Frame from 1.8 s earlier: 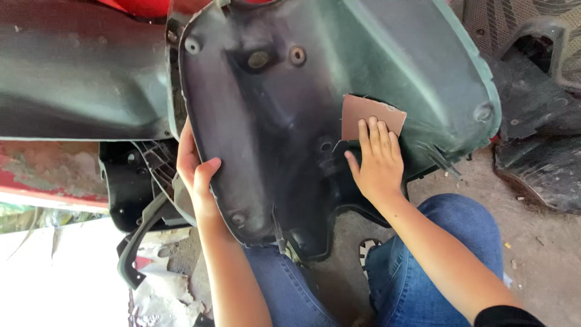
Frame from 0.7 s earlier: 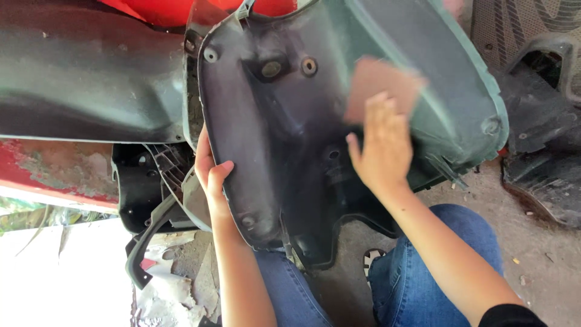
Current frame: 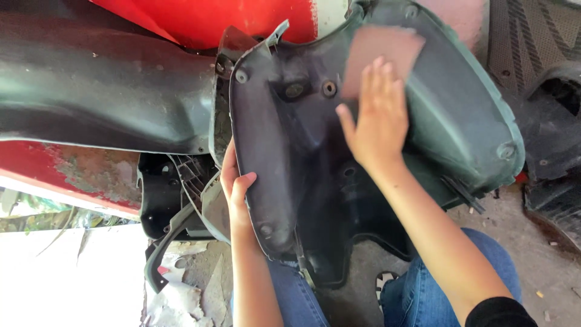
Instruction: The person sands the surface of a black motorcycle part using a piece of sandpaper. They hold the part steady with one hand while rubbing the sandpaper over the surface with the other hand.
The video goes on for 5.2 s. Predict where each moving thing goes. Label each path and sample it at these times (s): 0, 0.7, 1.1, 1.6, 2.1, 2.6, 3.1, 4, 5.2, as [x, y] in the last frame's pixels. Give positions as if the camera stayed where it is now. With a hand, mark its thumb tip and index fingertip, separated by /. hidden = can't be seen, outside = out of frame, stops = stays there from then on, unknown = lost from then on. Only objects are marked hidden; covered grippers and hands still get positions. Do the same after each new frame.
black plastic motorcycle leg shield with flag sticker: [350, 144] [351, 144] [347, 142] [345, 142] [348, 145] [344, 145] [347, 147] [335, 147] [342, 135]
reddish-brown sandpaper: [381, 62] [284, 135] [284, 140] [294, 148] [304, 161] [297, 175] [352, 141] [314, 167] [337, 164]
left hand: [252, 177]/[244, 132] [250, 173]/[246, 132] [245, 166]/[242, 135] [231, 162]/[242, 134] [234, 164]/[247, 134] [232, 164]/[244, 131] [237, 166]/[245, 134] [229, 164]/[225, 125] [238, 192]/[240, 147]
right hand: [339, 109]/[367, 68] [298, 172]/[295, 131] [296, 176]/[295, 135] [303, 162]/[298, 145] [299, 185]/[300, 156] [295, 207]/[298, 174] [338, 161]/[348, 136] [303, 200]/[314, 168] [318, 193]/[333, 163]

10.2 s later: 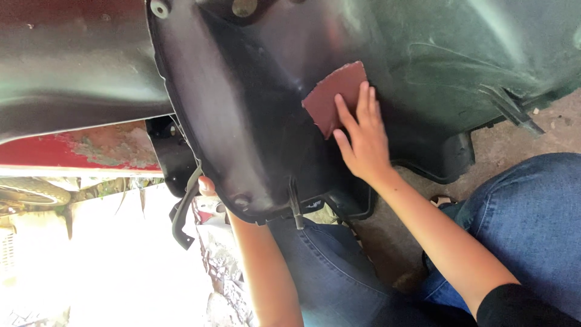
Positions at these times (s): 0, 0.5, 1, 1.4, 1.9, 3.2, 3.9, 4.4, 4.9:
black plastic motorcycle leg shield with flag sticker: hidden hidden [295, 64] [297, 59] [292, 60] [289, 65] [303, 69] [328, 67] [340, 60]
reddish-brown sandpaper: [336, 98] [384, 106] [395, 66] [409, 59] [429, 25] [409, 39] outside outside outside
right hand: [333, 136]/[341, 100] [364, 134]/[391, 97] [404, 126]/[401, 75] [413, 114]/[412, 63] [413, 104]/[417, 48] [440, 95]/[427, 31] [469, 83]/outside [419, 53]/outside [437, 74]/outside

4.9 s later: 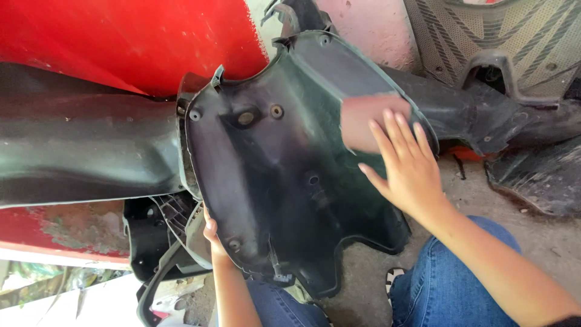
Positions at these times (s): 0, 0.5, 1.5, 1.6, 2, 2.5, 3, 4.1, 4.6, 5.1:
black plastic motorcycle leg shield with flag sticker: [309, 159] [308, 162] [303, 160] [304, 159] [299, 159] [305, 163] [307, 161] [314, 165] [314, 165] [326, 161]
reddish-brown sandpaper: [374, 123] [383, 136] [337, 83] [326, 74] [333, 85] [347, 96] [356, 101] [464, 113] [424, 108] [458, 127]
left hand: [211, 223]/[219, 188] [211, 226]/[216, 185] [216, 222]/[214, 185] [217, 223]/[213, 186] [216, 224]/[214, 185] [219, 225]/[215, 187] [215, 224]/[216, 198] [222, 220]/[220, 197] [222, 222]/[220, 196] [242, 212]/[238, 191]
right hand: [362, 167]/[375, 122] [373, 167]/[383, 141] [316, 108]/[325, 77] [305, 99]/[313, 68] [315, 105]/[317, 75] [330, 114]/[330, 81] [339, 123]/[338, 91] [453, 120]/[474, 96] [441, 106]/[421, 115] [464, 118]/[446, 123]

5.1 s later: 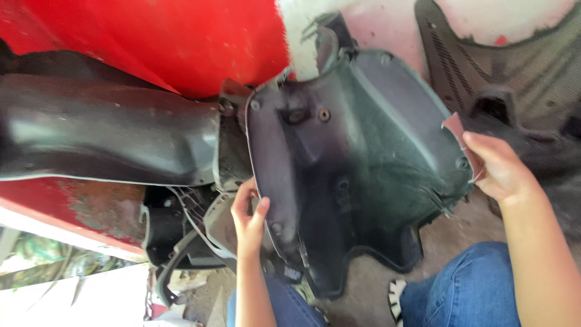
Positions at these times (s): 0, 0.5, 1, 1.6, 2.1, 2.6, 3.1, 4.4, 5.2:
black plastic motorcycle leg shield with flag sticker: [345, 163] [411, 153] [426, 195] [397, 231] [373, 241] [363, 246] [377, 254] [334, 195] [248, 150]
reddish-brown sandpaper: [463, 144] [557, 196] [416, 316] [420, 306] [382, 103] [377, 107] [466, 55] [411, 73] [355, 73]
left hand: [268, 200]/[263, 183] [299, 158]/[299, 131] [341, 141]/[333, 121] outside/[381, 273] outside/[328, 311] [322, 325]/[313, 312] [254, 246]/[249, 222] [244, 167]/[240, 159] [93, 137]/[115, 144]
right hand: [468, 136]/[452, 140] [563, 193]/[554, 187] [424, 315]/[432, 297] [429, 303]/[424, 290] [406, 90]/[390, 85] [383, 100]/[361, 109] [486, 44]/[443, 53] [421, 74]/[401, 70] unknown

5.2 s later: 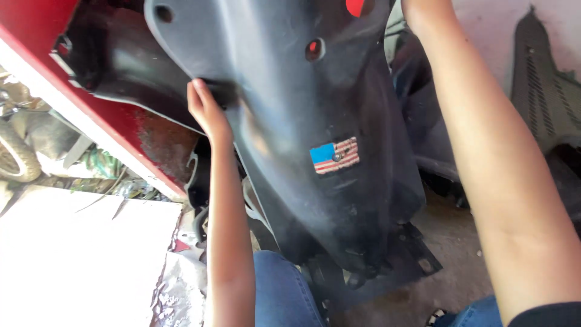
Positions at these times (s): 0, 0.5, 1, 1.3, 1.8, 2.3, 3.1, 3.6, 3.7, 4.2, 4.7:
black plastic motorcycle leg shield with flag sticker: [313, 132] [314, 148] [308, 147] [316, 146] [319, 146] [321, 145] [351, 146] stops
reddish-brown sandpaper: [449, 92] [416, 82] [343, 147] [347, 143] [375, 129] [419, 93] [378, 128] [366, 112] [378, 107] [364, 119] [372, 110]
left hand: [198, 83]/[212, 92] [217, 107]/[227, 107] [218, 102]/[219, 105] [283, 82]/[225, 74] [299, 91]/[243, 66] [301, 92]/[244, 65] [313, 92]/[261, 63] stops

